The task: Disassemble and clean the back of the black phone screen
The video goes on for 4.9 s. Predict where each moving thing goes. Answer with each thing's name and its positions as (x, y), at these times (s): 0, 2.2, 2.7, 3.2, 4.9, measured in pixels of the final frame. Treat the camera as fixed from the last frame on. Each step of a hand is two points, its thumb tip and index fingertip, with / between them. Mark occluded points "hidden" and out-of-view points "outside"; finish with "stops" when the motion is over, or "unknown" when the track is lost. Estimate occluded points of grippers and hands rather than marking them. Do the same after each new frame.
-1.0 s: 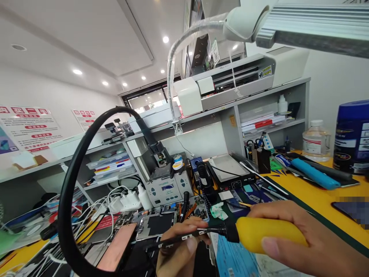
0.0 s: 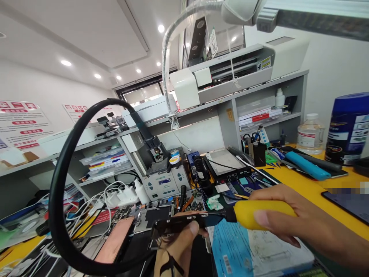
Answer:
black phone screen: (184, 224) hidden (179, 214) (181, 214) hidden
small yellow squeeze bottle: (259, 214) (285, 165) (285, 167) stops
gold craft knife: (242, 197) (242, 197) (242, 197) (265, 204) (318, 234)
right hand: (254, 212)/(246, 200) (282, 166)/(285, 161) (267, 172)/(268, 167) (263, 204)/(260, 199) (250, 249)/(249, 249)

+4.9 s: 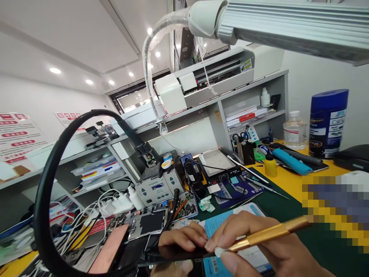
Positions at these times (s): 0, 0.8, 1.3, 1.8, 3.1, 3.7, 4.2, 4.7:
black phone screen: hidden hidden (195, 250) (198, 254) (175, 249) (160, 257) (187, 248) (188, 244)
gold craft knife: (262, 236) (263, 233) (263, 231) (257, 225) (246, 218) (241, 214) (237, 211) (237, 212)

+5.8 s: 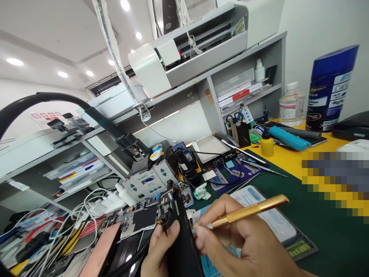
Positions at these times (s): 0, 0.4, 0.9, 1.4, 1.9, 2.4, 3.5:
black phone screen: (182, 240) (183, 239) (181, 240) (177, 243) (179, 230) (180, 216) (200, 234)
gold craft knife: (245, 212) (243, 208) (231, 199) (216, 196) (230, 195) (228, 210) (290, 217)
right hand: (197, 232)/(204, 232) (194, 223)/(203, 227) (192, 218)/(203, 218) (186, 211)/(201, 211) (191, 201)/(198, 202) (194, 199)/(193, 190) (236, 174)/(214, 171)

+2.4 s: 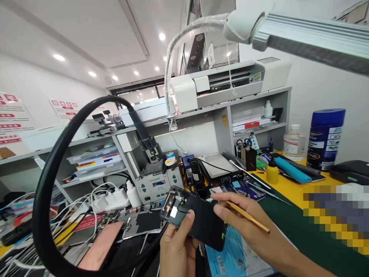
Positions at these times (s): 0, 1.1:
black phone screen: (196, 219) (219, 234)
gold craft knife: (245, 215) (300, 214)
left hand: (192, 211)/(190, 204) (212, 222)/(214, 214)
right hand: (217, 201)/(212, 196) (260, 182)/(240, 179)

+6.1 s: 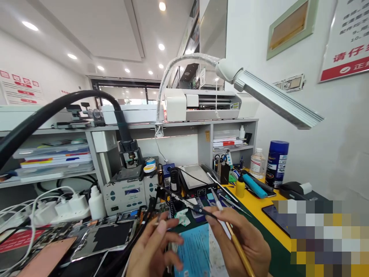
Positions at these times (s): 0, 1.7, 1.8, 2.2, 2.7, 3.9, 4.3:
black phone screen: (187, 204) (159, 235) (158, 235) (146, 222) (146, 220) (136, 220) (133, 220)
gold craft knife: (236, 246) outside outside (229, 249) (200, 247) (211, 256) (211, 256)
left hand: (163, 218)/(167, 215) (161, 219)/(153, 205) (160, 218)/(153, 205) (153, 215)/(142, 206) (149, 214)/(139, 203) (141, 211)/(132, 202) (138, 211)/(128, 202)
right hand: (214, 221)/(216, 216) outside outside (200, 234)/(194, 234) (212, 232)/(212, 224) (184, 196)/(184, 188) (172, 189)/(174, 183)

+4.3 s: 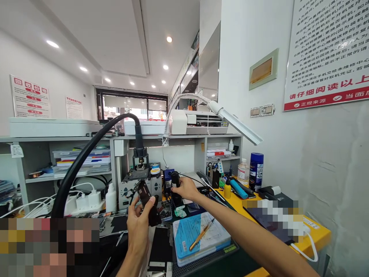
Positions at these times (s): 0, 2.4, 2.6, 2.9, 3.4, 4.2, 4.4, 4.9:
black phone screen: (148, 203) hidden hidden hidden (140, 205) (141, 201) (143, 203) (148, 204)
thin black cable: (190, 178) (190, 178) (190, 178) (190, 178) (190, 178) (167, 189) (182, 191) (191, 196)

